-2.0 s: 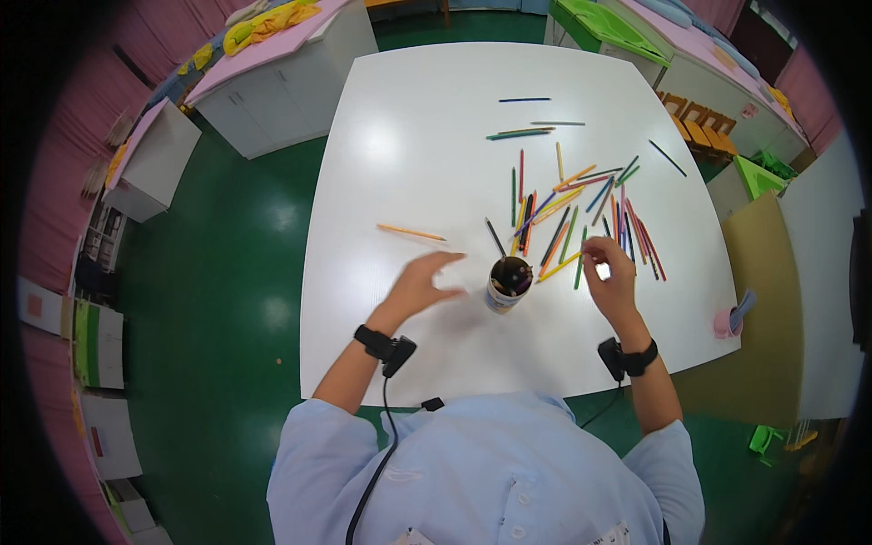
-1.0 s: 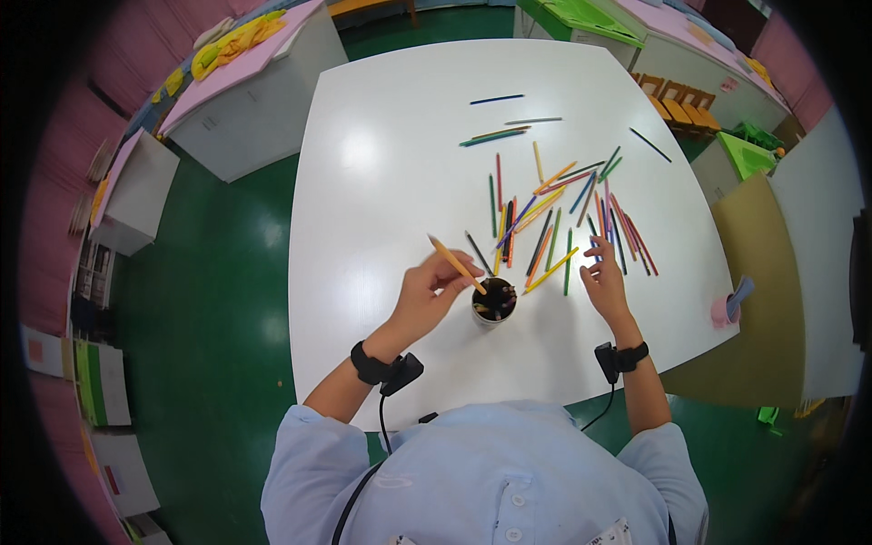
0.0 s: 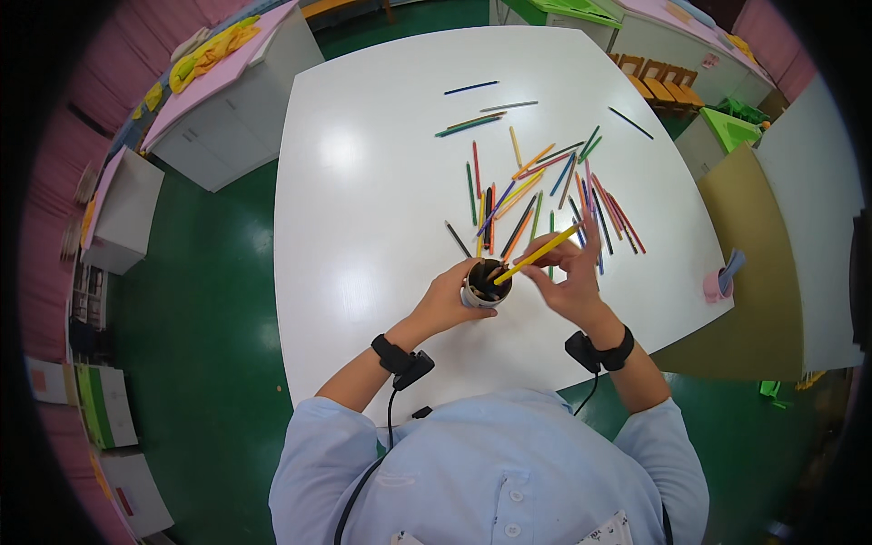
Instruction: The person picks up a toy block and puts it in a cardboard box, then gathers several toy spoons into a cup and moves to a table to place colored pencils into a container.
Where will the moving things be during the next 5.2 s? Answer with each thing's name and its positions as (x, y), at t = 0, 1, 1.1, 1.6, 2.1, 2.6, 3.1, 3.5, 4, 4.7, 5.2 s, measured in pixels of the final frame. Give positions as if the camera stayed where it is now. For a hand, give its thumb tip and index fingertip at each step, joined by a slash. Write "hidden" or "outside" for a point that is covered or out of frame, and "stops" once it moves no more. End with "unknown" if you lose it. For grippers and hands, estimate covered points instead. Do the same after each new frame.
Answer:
cylindrical pencil container: (485, 286) (455, 285) (455, 285) (458, 282) (456, 284) (456, 279) (457, 280) (457, 281) (452, 285) (476, 280) (473, 274)
pair of green pencils: (552, 232) (538, 223) (539, 222) (530, 207) hidden hidden hidden hidden hidden hidden hidden
blue pencil: (580, 249) (580, 249) (580, 249) (580, 249) (579, 240) (579, 235) (498, 223) (490, 236) hidden hidden hidden
dark green pencil: (578, 218) (578, 218) (578, 218) (578, 218) (578, 218) (578, 218) (578, 218) (578, 218) (571, 228) (520, 237) (518, 254)
left hand: (491, 315)/(488, 268) (468, 311)/(454, 265) (468, 311)/(454, 266) (471, 307)/(457, 263) (468, 311)/(453, 265) (470, 305)/(454, 260) (473, 298)/(459, 256) (474, 300)/(457, 258) (470, 302)/(446, 263) (493, 301)/(468, 259) (489, 295)/(465, 255)
right hand: (517, 278)/(547, 218) (532, 233)/(548, 239) (532, 233)/(548, 238) (517, 219)/(524, 200) (551, 241)/(563, 231) (583, 255)/(589, 253) (491, 238)/(537, 169) (479, 257)/(503, 197) (577, 246)/(586, 238) (500, 260)/(505, 228) (509, 244)/(525, 195)

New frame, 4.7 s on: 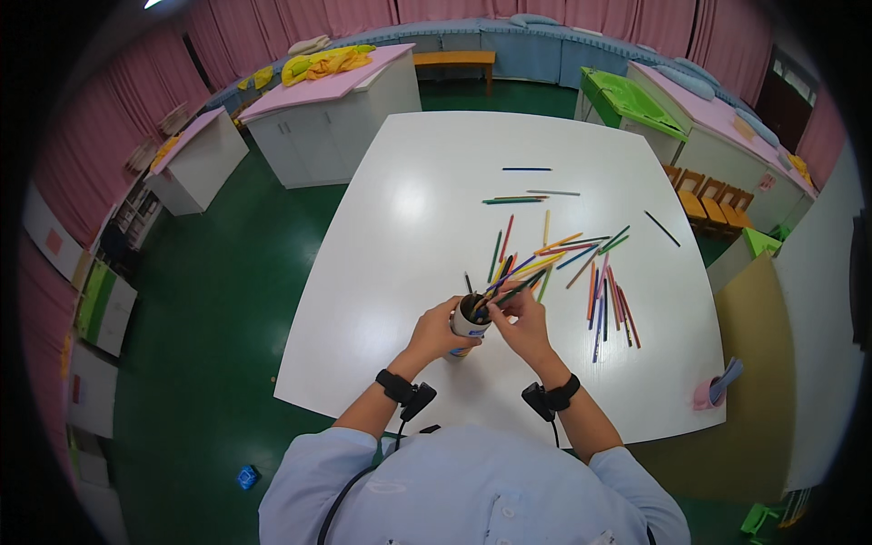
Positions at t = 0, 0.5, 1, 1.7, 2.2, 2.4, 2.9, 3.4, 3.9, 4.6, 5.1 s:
blue pencil: (598, 331) (598, 331) (580, 316) (548, 290) (502, 280) hidden hidden hidden hidden hidden hidden
black pencil: (605, 312) (605, 312) (605, 312) (605, 312) (605, 312) (605, 312) (605, 312) (550, 294) (489, 307) hidden hidden
tan pencil: (614, 301) (614, 301) (614, 301) (614, 301) (614, 301) (614, 301) (614, 301) (614, 301) (614, 301) (608, 301) (562, 283)
right hand: (494, 307)/(505, 281) (502, 290)/(526, 254) (556, 306)/(569, 295) (545, 312)/(571, 266) (484, 308)/(523, 254) (513, 306)/(527, 274) (601, 334)/(612, 332) (516, 304)/(527, 288) (479, 315)/(487, 295) (610, 324)/(618, 315) (528, 308)/(524, 304)

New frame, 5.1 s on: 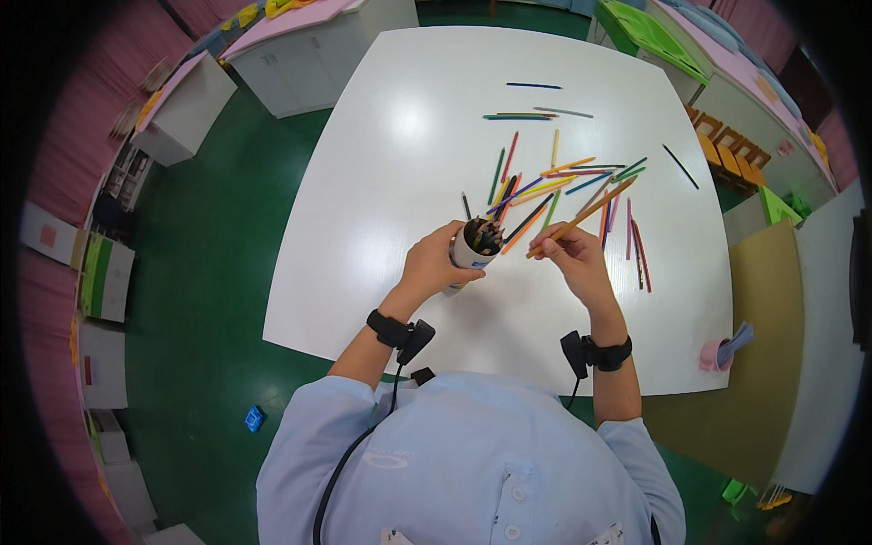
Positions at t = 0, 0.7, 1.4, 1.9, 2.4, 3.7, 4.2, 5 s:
cylindrical pencil container: (476, 245) (469, 245) (451, 261) (491, 252) (476, 251) (470, 259) (475, 259) (482, 260)
red and brown pencils: (642, 256) (642, 256) (635, 270) (577, 232) hidden hidden hidden hidden
bunch of pink, orange and purple pencils: (612, 221) (612, 221) (612, 221) (612, 221) (612, 221) (612, 247) (604, 246) (612, 240)
left hand: (483, 274)/(471, 233) (475, 274)/(460, 234) (473, 285)/(455, 248) (502, 282)/(487, 238) (493, 280)/(471, 241) (489, 284)/(467, 244) unknown
right hand: (538, 240)/(533, 234) (626, 246)/(643, 239) (631, 287)/(635, 285) (528, 250)/(527, 239) (595, 233)/(616, 223) (613, 251)/(622, 256) (599, 264)/(608, 257) (604, 232)/(605, 236)

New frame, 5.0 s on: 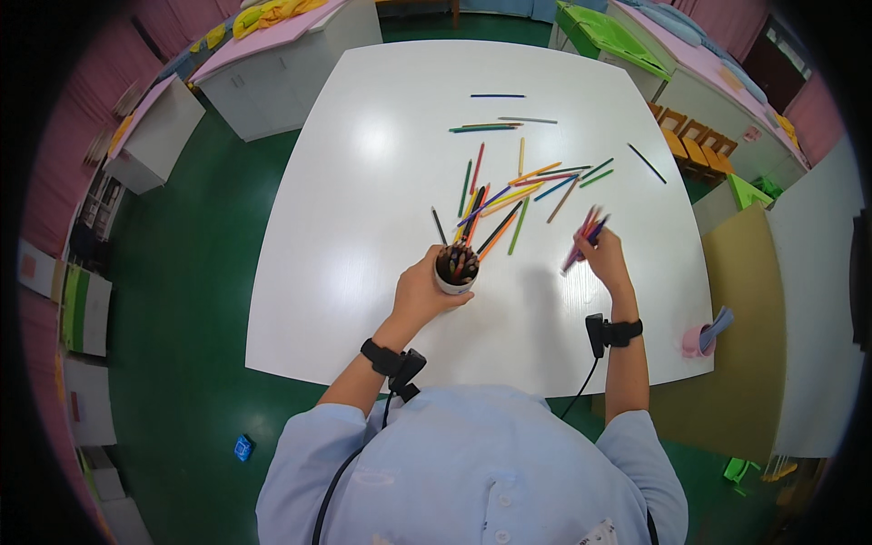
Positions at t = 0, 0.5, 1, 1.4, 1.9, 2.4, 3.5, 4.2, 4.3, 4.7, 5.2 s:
cylindrical pencil container: (456, 271) (481, 267) (465, 268) (459, 267) (404, 265) (421, 259) (417, 261) (428, 262) (428, 263) (420, 259) (439, 259)
bunch of pink, orange and purple pencils: (585, 240) (550, 250) (511, 264) (476, 242) hidden hidden hidden hidden hidden hidden hidden
dark gray pencil: (440, 228) (440, 228) (440, 228) (440, 228) (440, 228) (473, 235) (507, 228) hidden hidden hidden hidden
orange and dark pencils: (500, 229) (500, 229) (500, 229) (500, 229) (500, 229) (500, 229) (517, 232) (496, 233) (468, 240) hidden hidden
light green pencil: (519, 225) (519, 225) (519, 225) (519, 225) (519, 225) (519, 225) (519, 225) (519, 225) (519, 225) (519, 225) (538, 218)
left hand: (472, 292)/(451, 254) (485, 293)/(475, 251) (479, 295)/(462, 252) (473, 292)/(452, 255) (432, 280)/(401, 253) (443, 277)/(410, 245) (438, 277)/(407, 252) (447, 280)/(420, 251) (447, 280)/(420, 252) (443, 280)/(411, 254) (452, 278)/(426, 250)
right hand: (576, 233)/(577, 237) (528, 247)/(530, 239) (499, 266)/(502, 256) (503, 243)/(522, 191) (455, 261)/(465, 254) (472, 239)/(481, 214) (526, 250)/(525, 250) (463, 251)/(463, 236) (437, 270)/(440, 241) (524, 234)/(542, 220) (508, 231)/(509, 227)

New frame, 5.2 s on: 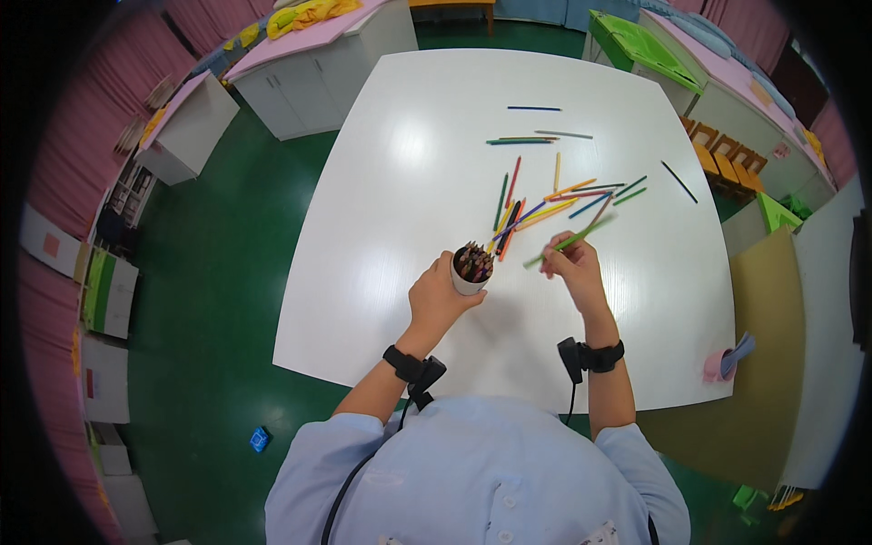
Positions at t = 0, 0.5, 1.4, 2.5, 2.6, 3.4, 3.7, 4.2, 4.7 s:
light green pencil: (570, 241) (522, 252) hidden hidden hidden hidden hidden hidden hidden
blue and brown pencils: (594, 207) (594, 207) (593, 209) (558, 247) (556, 246) (500, 252) (476, 248) (478, 240) (478, 240)
bunch of yellow and purple pencils: (538, 214) (538, 214) (538, 214) (538, 214) (538, 214) (538, 214) (534, 220) (560, 239) (558, 264)
right hand: (538, 249)/(540, 244) (491, 264)/(498, 256) (563, 234)/(575, 219) (535, 254)/(540, 245) (529, 252)/(534, 242) (517, 250)/(521, 218) (534, 254)/(526, 222) (551, 275)/(554, 267) (549, 282)/(566, 246)

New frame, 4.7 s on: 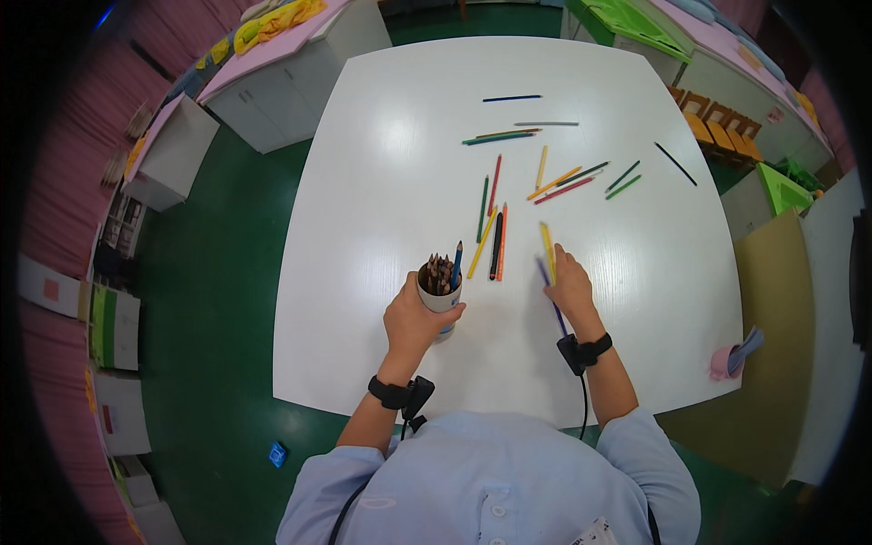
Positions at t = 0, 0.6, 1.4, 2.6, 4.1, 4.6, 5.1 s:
cylindrical pencil container: (440, 287) (438, 290) (462, 287) (441, 289) (448, 290) (481, 301) (473, 300)
bunch of yellow and purple pencils: (550, 270) (557, 258) (504, 286) hidden hidden hidden hidden
bunch of yellow, black and orange pencils: (495, 244) (495, 244) (495, 244) (495, 244) (551, 255) (520, 285) (487, 293)
left hand: (461, 305)/(426, 282) (460, 307)/(426, 286) (475, 307)/(444, 286) (464, 307)/(427, 286) (456, 307)/(428, 283) (486, 321)/(464, 293) (482, 321)/(455, 290)
right hand: (543, 288)/(558, 249) (546, 272)/(554, 272) (476, 297)/(478, 280) (496, 255)/(499, 224) (527, 257)/(526, 255) (490, 295)/(494, 282) (478, 296)/(484, 265)

